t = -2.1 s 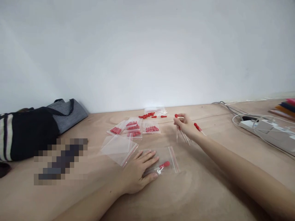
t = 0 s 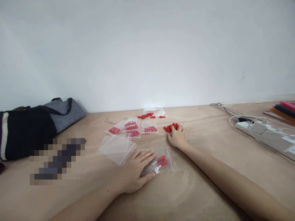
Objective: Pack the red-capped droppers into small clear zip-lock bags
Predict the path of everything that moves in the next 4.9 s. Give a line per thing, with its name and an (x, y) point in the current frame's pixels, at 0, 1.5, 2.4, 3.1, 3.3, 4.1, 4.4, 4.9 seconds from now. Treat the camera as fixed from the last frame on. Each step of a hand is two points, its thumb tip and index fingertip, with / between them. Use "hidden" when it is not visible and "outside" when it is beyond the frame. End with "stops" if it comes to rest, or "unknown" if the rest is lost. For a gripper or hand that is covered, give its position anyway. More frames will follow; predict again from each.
red-capped dropper: hidden (177, 145) (162, 160) (161, 160) (161, 160) (161, 160) hidden hidden
red-capped dropper: hidden hidden hidden (186, 131) (188, 138) (177, 144) (165, 152) (158, 158)
right hand: (169, 134)/(172, 128) (179, 141)/(179, 139) (168, 155)/(170, 156) (182, 132)/(185, 126) (184, 137)/(193, 124) (179, 140)/(181, 137) (169, 150)/(169, 147) (164, 155)/(168, 151)

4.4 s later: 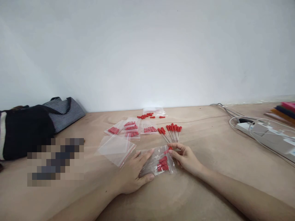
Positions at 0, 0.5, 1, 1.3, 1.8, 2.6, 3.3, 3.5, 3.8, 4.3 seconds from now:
red-capped dropper: (164, 153) (157, 159) (155, 157) (155, 157) (155, 157) (155, 157) hidden hidden hidden hidden
red-capped dropper: hidden hidden hidden (178, 135) (178, 133) (179, 143) (163, 150) (161, 150) (160, 151) (157, 155)
left hand: (151, 176)/(153, 149) (152, 176)/(156, 152) (153, 176)/(157, 154) (152, 174)/(157, 157) (152, 175)/(157, 157) (152, 175)/(155, 161) (151, 174)/(155, 157) (151, 174)/(153, 152) stops
right hand: (168, 150)/(169, 148) (163, 155)/(167, 152) (165, 156)/(162, 147) (179, 136)/(180, 136) (176, 134)/(176, 133) (180, 137)/(182, 136) (168, 145)/(165, 146) (165, 146)/(161, 147) (163, 149)/(160, 147) (162, 152)/(162, 154)

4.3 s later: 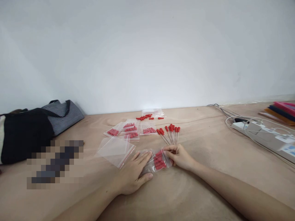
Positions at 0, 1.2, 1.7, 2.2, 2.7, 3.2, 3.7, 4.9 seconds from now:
clear zip-lock bag: (155, 161) (157, 156) (153, 154) (154, 154) (154, 153) (151, 148) (152, 148) (154, 146)
left hand: (152, 175)/(155, 153) (147, 166)/(153, 161) (149, 170)/(154, 160) (154, 174)/(150, 161) (150, 176)/(155, 163) (144, 161)/(149, 162) (146, 158)/(149, 160) (152, 156)/(155, 157)
right hand: (161, 152)/(161, 155) (172, 160)/(170, 156) (166, 157)/(164, 155) (171, 157)/(169, 156) (170, 164)/(164, 157) (167, 157)/(163, 156) (165, 153)/(165, 157) (156, 156)/(158, 158)

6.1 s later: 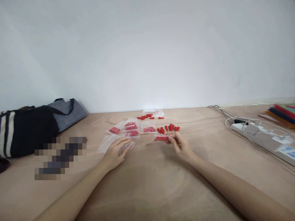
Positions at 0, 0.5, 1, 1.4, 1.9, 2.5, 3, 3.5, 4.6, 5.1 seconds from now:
clear zip-lock bag: (163, 138) (147, 127) stops
clear zip-lock bag: (116, 147) (116, 147) (128, 155) (143, 159) (142, 157) (142, 157) (142, 157) (142, 156) (146, 155) (146, 156)
left hand: (129, 147)/(131, 142) (127, 152)/(128, 146) (138, 150)/(137, 161) (151, 177)/(159, 155) (155, 167)/(155, 151) unknown
right hand: (170, 139)/(167, 140) (153, 126)/(152, 128) (165, 142)/(163, 142) (167, 157)/(165, 156) (166, 163)/(161, 157) (165, 162)/(161, 156) (163, 166)/(158, 158) (163, 183)/(153, 160) (167, 138)/(168, 137) (168, 129)/(171, 129)

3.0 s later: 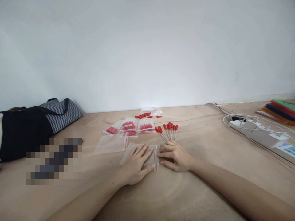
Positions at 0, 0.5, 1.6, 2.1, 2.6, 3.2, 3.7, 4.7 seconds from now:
clear zip-lock bag: (140, 157) (141, 156) (144, 155) (145, 155) (145, 155) (145, 154) (149, 156) (152, 155)
red-capped dropper: hidden hidden hidden (170, 129) (172, 135) (156, 152) (154, 154) (152, 154)
right hand: (162, 165)/(156, 157) (162, 183)/(152, 160) (166, 137)/(166, 136) (166, 127)/(169, 128) (175, 122)/(176, 126) (159, 152)/(161, 150) (160, 155)/(162, 151) (174, 132)/(174, 133)

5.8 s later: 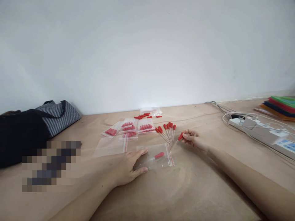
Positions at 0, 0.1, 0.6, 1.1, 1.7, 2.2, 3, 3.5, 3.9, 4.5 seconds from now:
red-capped dropper: (177, 143) (173, 145) (157, 159) (154, 159) (153, 157) stops
red-capped dropper: hidden hidden hidden hidden (174, 132) (179, 143) (157, 158) (154, 156) (156, 156) (156, 154)
left hand: (146, 169)/(148, 151) (146, 169)/(148, 150) (147, 169)/(149, 151) (146, 168)/(147, 149) (147, 169)/(147, 151) (147, 169)/(147, 150) (146, 168)/(146, 147) (142, 162)/(143, 144) (141, 161)/(137, 140) (142, 162)/(138, 141)
right hand: (181, 135)/(182, 135) (178, 138)/(180, 139) (165, 159)/(165, 160) (162, 162)/(159, 158) (173, 125)/(174, 126) (183, 132)/(185, 134) (162, 157)/(162, 157) (159, 160)/(161, 157) (161, 161)/(164, 159) (159, 159)/(162, 156)

